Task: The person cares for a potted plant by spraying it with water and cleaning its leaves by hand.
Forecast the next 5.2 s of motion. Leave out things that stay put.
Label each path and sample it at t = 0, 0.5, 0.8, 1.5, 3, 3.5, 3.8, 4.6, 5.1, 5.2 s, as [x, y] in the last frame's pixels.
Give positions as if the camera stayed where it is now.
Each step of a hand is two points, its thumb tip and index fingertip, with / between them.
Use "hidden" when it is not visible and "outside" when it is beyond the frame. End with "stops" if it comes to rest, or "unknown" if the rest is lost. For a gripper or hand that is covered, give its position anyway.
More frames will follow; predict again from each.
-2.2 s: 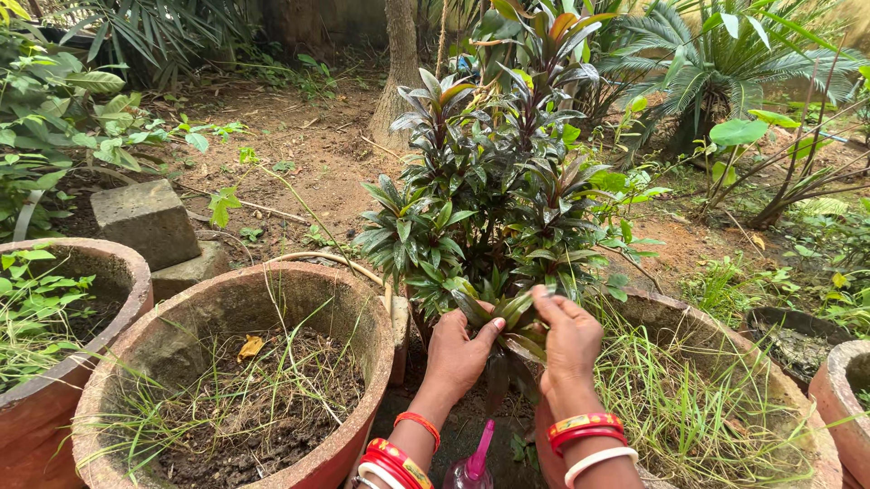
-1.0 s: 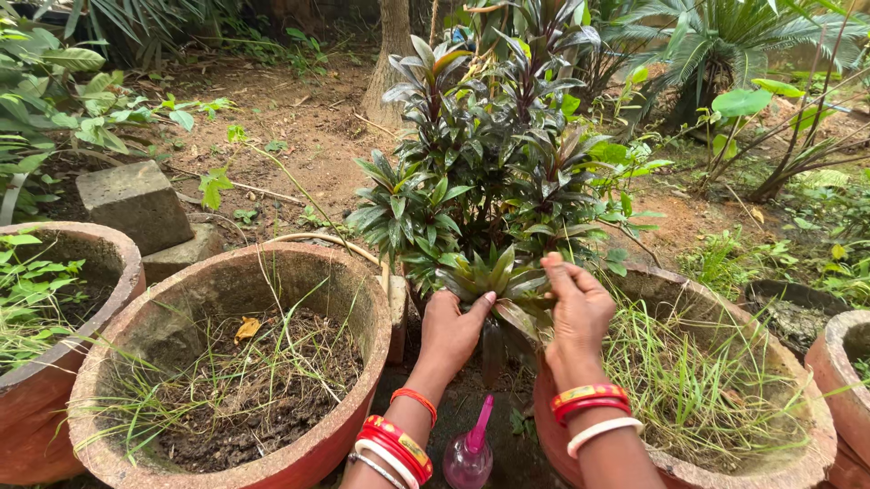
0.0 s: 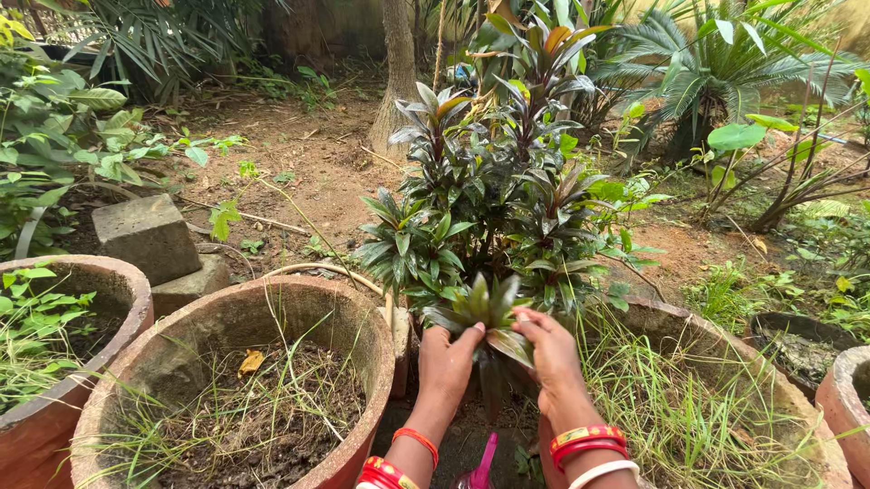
left hand: [478, 326]/[476, 334] [470, 316]/[471, 318] [472, 316]/[473, 313] [449, 301]/[455, 308] [488, 335]/[483, 311] [479, 340]/[480, 317] [428, 301]/[445, 310] [488, 337]/[491, 320] [485, 328]/[489, 316] [481, 328]/[486, 316]
right hand: [526, 319]/[514, 312] [511, 306]/[509, 305] [508, 314]/[513, 308] [520, 318]/[529, 301] [497, 326]/[503, 317] [507, 321]/[508, 317] [508, 326]/[510, 319] [505, 315]/[514, 307] [481, 348]/[504, 308] [483, 346]/[503, 308]

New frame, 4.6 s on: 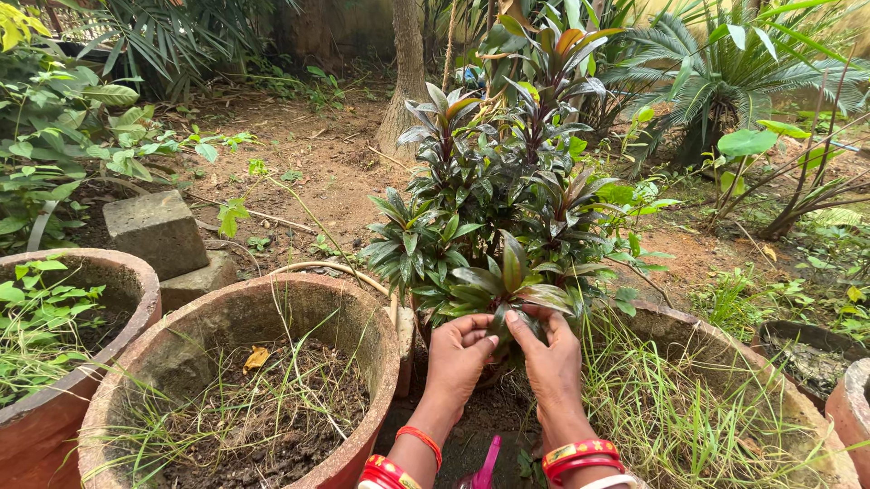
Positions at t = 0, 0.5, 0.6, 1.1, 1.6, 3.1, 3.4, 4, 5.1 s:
left hand: [496, 339]/[499, 322] [493, 329]/[498, 317] [489, 329]/[494, 317] [478, 312]/[486, 319] [494, 334]/[495, 325] [509, 352]/[504, 326] [497, 347]/[495, 322] [480, 324]/[473, 315] [476, 310]/[478, 312]
right hand: [513, 317]/[522, 309] [489, 349]/[513, 310] [491, 348]/[512, 310] [525, 341]/[521, 310] [510, 331]/[518, 308] [511, 321]/[511, 325] [510, 351]/[511, 322] [552, 313]/[535, 320] [522, 321]/[516, 316]

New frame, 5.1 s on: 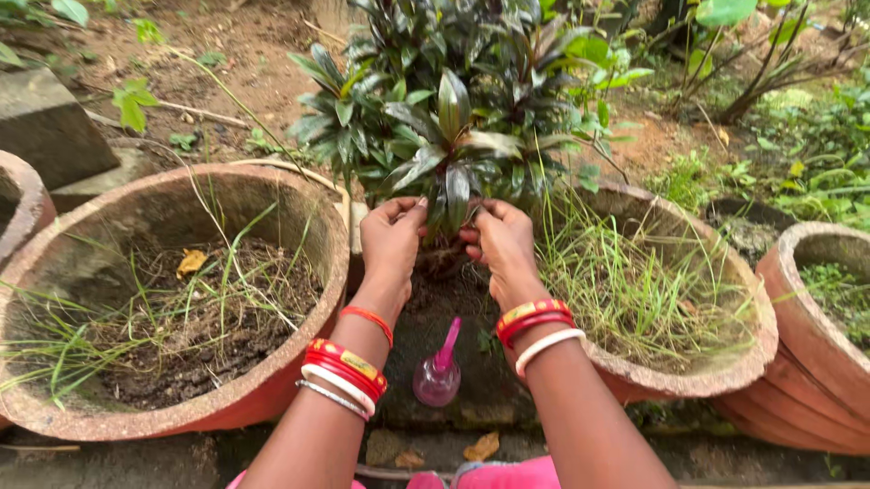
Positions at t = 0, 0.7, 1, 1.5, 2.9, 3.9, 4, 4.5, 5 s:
left hand: [423, 201]/[426, 205] [433, 192]/[438, 201] [438, 208]/[438, 203] [436, 210]/[439, 219] [416, 230]/[405, 208] [453, 224]/[449, 228] [447, 217]/[447, 226] [437, 208]/[432, 208] [443, 219]/[440, 219]
right hand: [473, 211]/[466, 207] [485, 221]/[477, 207] [483, 223]/[472, 208] [473, 216]/[463, 212] [508, 213]/[502, 184] [463, 200]/[462, 205] [467, 204]/[463, 206] [456, 213]/[449, 214] [465, 207]/[459, 211]

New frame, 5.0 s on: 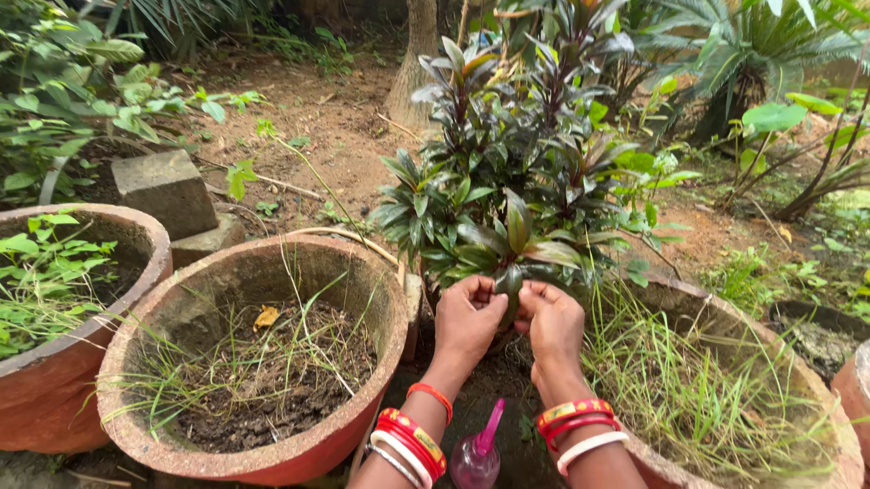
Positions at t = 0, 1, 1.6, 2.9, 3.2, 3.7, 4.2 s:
pink spray bottle: [477, 454] [477, 454] [477, 454] [494, 452] [480, 439] [476, 473] [543, 446]
left hand: [505, 296]/[502, 295] [502, 300]/[502, 279] [477, 270]/[493, 285] [496, 271]/[502, 278] [489, 266]/[495, 272] [495, 267]/[497, 286] [477, 269]/[478, 276]
right hand: [525, 286]/[519, 288] [514, 279]/[513, 286] [502, 288]/[500, 286] [487, 446]/[535, 399] [467, 425]/[505, 396] [474, 417]/[490, 400] [561, 377]/[561, 333]

